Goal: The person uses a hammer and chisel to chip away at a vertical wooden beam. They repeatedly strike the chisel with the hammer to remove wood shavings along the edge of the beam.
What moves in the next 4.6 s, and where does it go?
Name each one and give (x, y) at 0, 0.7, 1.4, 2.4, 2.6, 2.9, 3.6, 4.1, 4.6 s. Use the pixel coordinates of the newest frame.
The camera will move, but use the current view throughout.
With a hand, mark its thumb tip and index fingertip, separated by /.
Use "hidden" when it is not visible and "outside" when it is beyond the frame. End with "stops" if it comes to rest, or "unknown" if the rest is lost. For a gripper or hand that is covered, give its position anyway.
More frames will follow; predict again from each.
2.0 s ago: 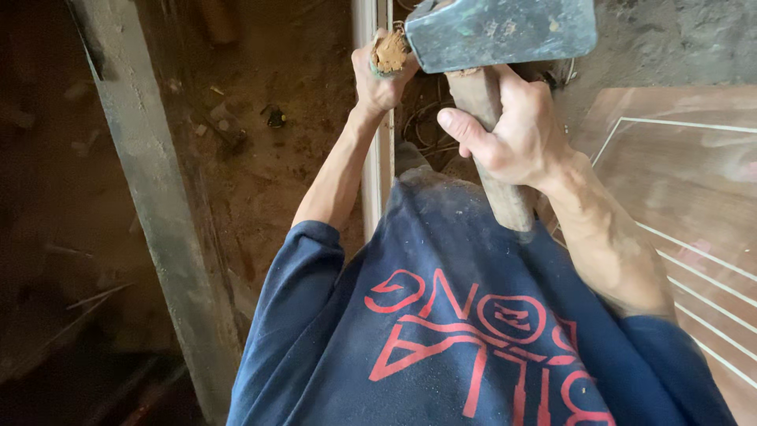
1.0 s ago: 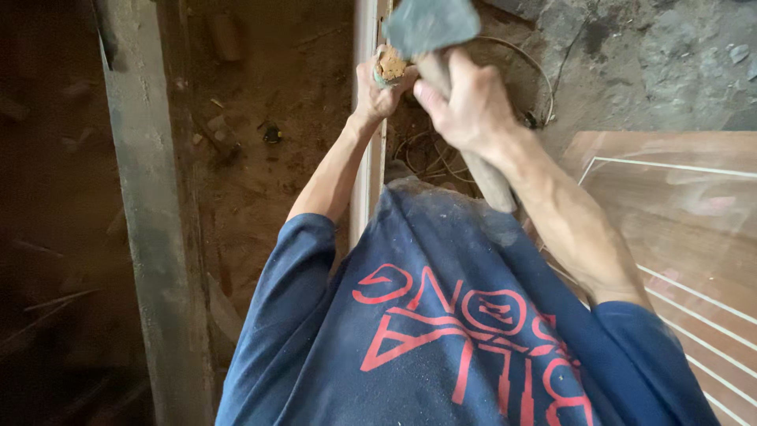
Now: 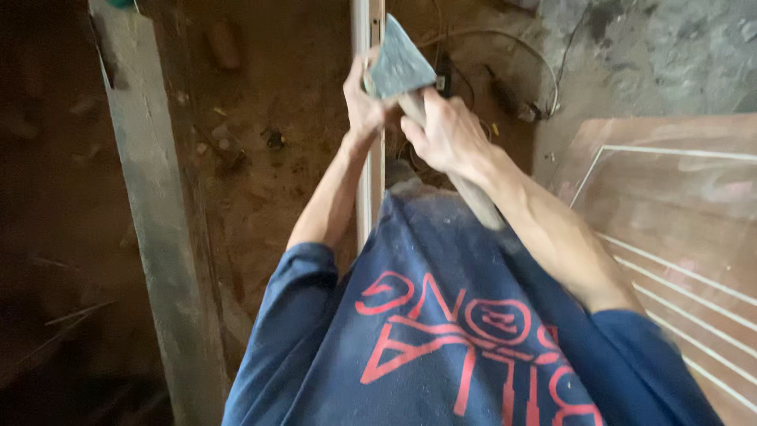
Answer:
steel hatchet with wooden handle: (413, 101) (474, 79) (523, 42) (421, 103) (429, 86) (447, 113) (457, 118) (431, 120) (428, 69)
chisel with frayed wooden handle: (371, 82) (387, 82) (387, 91) (372, 91) (374, 89) (377, 84) (382, 75) (376, 100) (367, 65)
left hand: (409, 84)/(385, 56) (415, 83)/(397, 75) (410, 84)/(395, 78) (391, 71)/(386, 67) (384, 23)/(382, 37) unknown
right hand: (402, 119)/(419, 102) (448, 103)/(462, 84) (464, 69)/(478, 79) (410, 124)/(427, 107) (414, 113)/(429, 104) (430, 135)/(440, 132) (441, 138)/(452, 111) (421, 140)/(439, 136) (424, 102)/(434, 91)

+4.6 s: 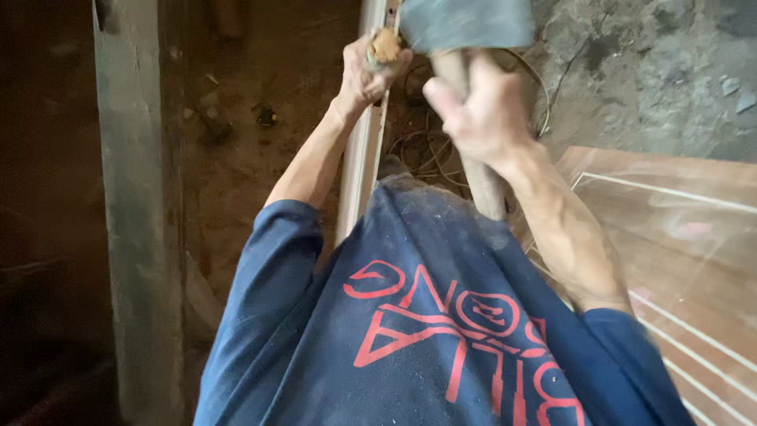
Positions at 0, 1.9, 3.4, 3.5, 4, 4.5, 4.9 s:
steel hatchet with wooden handle: (451, 59) (470, 121) (453, 109) (455, 117) (481, 152) (468, 133) (477, 114)
chisel with frayed wooden handle: (383, 50) hidden (387, 92) (385, 98) (381, 126) (388, 86) (395, 52)
left hand: (407, 56)/(399, 50) (409, 50)/(402, 55) (410, 82)/(398, 88) (411, 87)/(396, 96) (407, 112)/(395, 121) unknown
right hand: (442, 91)/(452, 83) (451, 140)/(463, 134) (435, 133)/(448, 131) (438, 136)/(450, 135) (465, 170)/(479, 172) (449, 151)/(461, 154) (457, 135)/(469, 129)

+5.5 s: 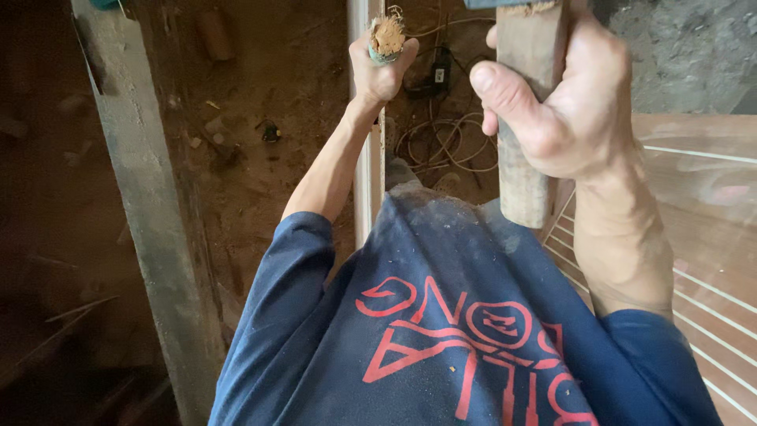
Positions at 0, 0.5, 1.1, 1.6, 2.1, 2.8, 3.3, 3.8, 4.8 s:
steel hatchet with wooden handle: (530, 30) (454, 24) (456, 18) (441, 41) (424, 65) (438, 47) (424, 84) (415, 66) (447, 70)
chisel with frayed wooden handle: (387, 41) (385, 38) (383, 31) (383, 38) (381, 58) (387, 43) (387, 84) (381, 61) (380, 48)
left hand: (414, 43)/(402, 46) (414, 44)/(403, 33) (411, 41)/(399, 30) (410, 45)/(398, 37) (411, 52)/(404, 36) (416, 54)/(407, 42) (419, 63)/(411, 48) (413, 61)/(410, 52) (404, 57)/(399, 54)
right hand: (485, 74)/(504, 53) (454, 70)/(476, 66) (459, 62)/(481, 36) (440, 67)/(453, 54) (416, 93)/(433, 79) (443, 83)/(465, 76) (418, 104)/(436, 87) (406, 86)/(426, 79) (440, 45)/(466, 32)

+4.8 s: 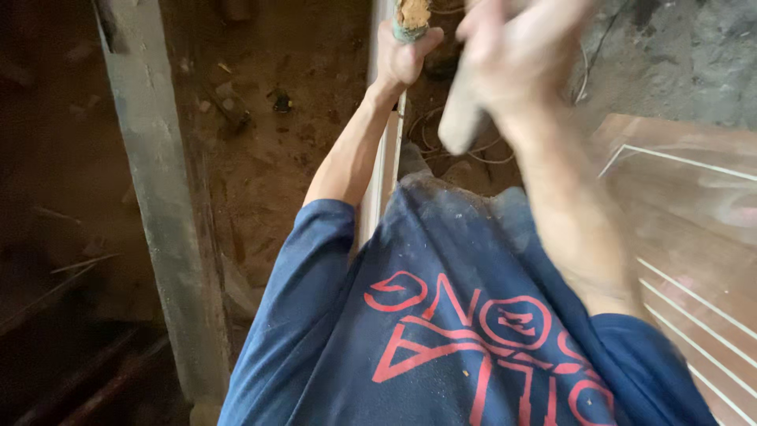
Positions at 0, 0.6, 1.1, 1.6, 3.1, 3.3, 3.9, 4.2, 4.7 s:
steel hatchet with wooden handle: (487, 53) (435, 42) (475, 66) (493, 97) (563, 58) outside (446, 28) (544, 78) (493, 11)
chisel with frayed wooden handle: (410, 20) (403, 37) (415, 29) hidden outside outside (410, 18) outside (407, 5)
left hand: (436, 33)/(431, 29) (430, 27)/(436, 23) (430, 22)/(430, 20) outside (446, 9)/(435, 9) (439, 10)/(440, 0) (442, 13)/(436, 5) outside (433, 12)/(427, 10)
right hand: (484, 23)/(515, 11) (429, 52)/(444, 49) (454, 101)/(462, 94) (473, 130)/(480, 124) outside (466, 8)/outside (439, 50)/(465, 34) (532, 39)/(562, 29) (485, 69)/(505, 60)

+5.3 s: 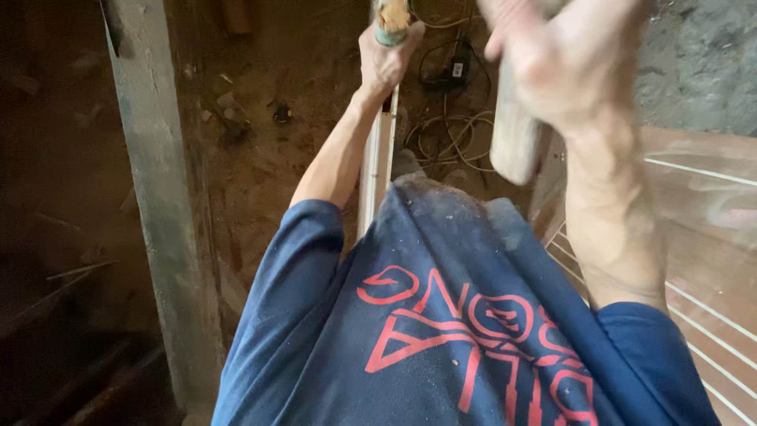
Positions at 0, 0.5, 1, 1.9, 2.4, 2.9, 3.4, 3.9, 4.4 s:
steel hatchet with wooden handle: (523, 77) (482, 24) (462, 55) (428, 78) (471, 95) (485, 98) (434, 110) (433, 109) (461, 107)
chisel with frayed wooden handle: (393, 22) (404, 32) (393, 47) (395, 81) (395, 67) (395, 53) (394, 80) (396, 88) (397, 87)
left hand: (427, 25)/(413, 16) (436, 36)/(423, 25) (422, 48)/(414, 41) (422, 77)/(414, 61) unknown
right hand: (521, 40)/(543, 38) (479, 72)/(498, 67) (462, 91)/(485, 87) (418, 104)/(438, 91) (456, 123)/(466, 122) (465, 129)/(474, 124) (421, 128)/(441, 108) (425, 114)/(438, 106) (447, 135)/(462, 132)

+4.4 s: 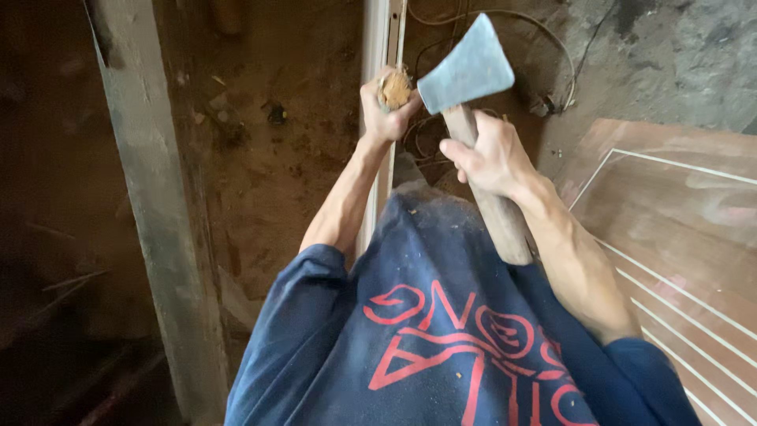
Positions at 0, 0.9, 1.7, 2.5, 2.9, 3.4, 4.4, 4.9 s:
steel hatchet with wooden handle: (459, 114) (481, 118) (438, 147) (529, 41) (450, 98) (440, 96) (489, 56) (502, 63)
chisel with frayed wooden handle: (394, 91) (399, 46) (399, 114) (403, 66) (399, 78) (393, 75) (398, 43) (398, 38)
left hand: (418, 92)/(407, 89) (427, 43)/(414, 39) (428, 108)/(415, 88) (424, 69)/(414, 55) (426, 72)/(414, 54) (425, 79)/(414, 52) (419, 58)/(409, 43) (417, 56)/(408, 48)
right hand: (445, 142)/(460, 138) (464, 146)/(476, 145) (426, 151)/(441, 134) (492, 85)/(511, 65) (441, 120)/(460, 99) (429, 115)/(449, 92) (451, 57)/(465, 55) (484, 25)/outside

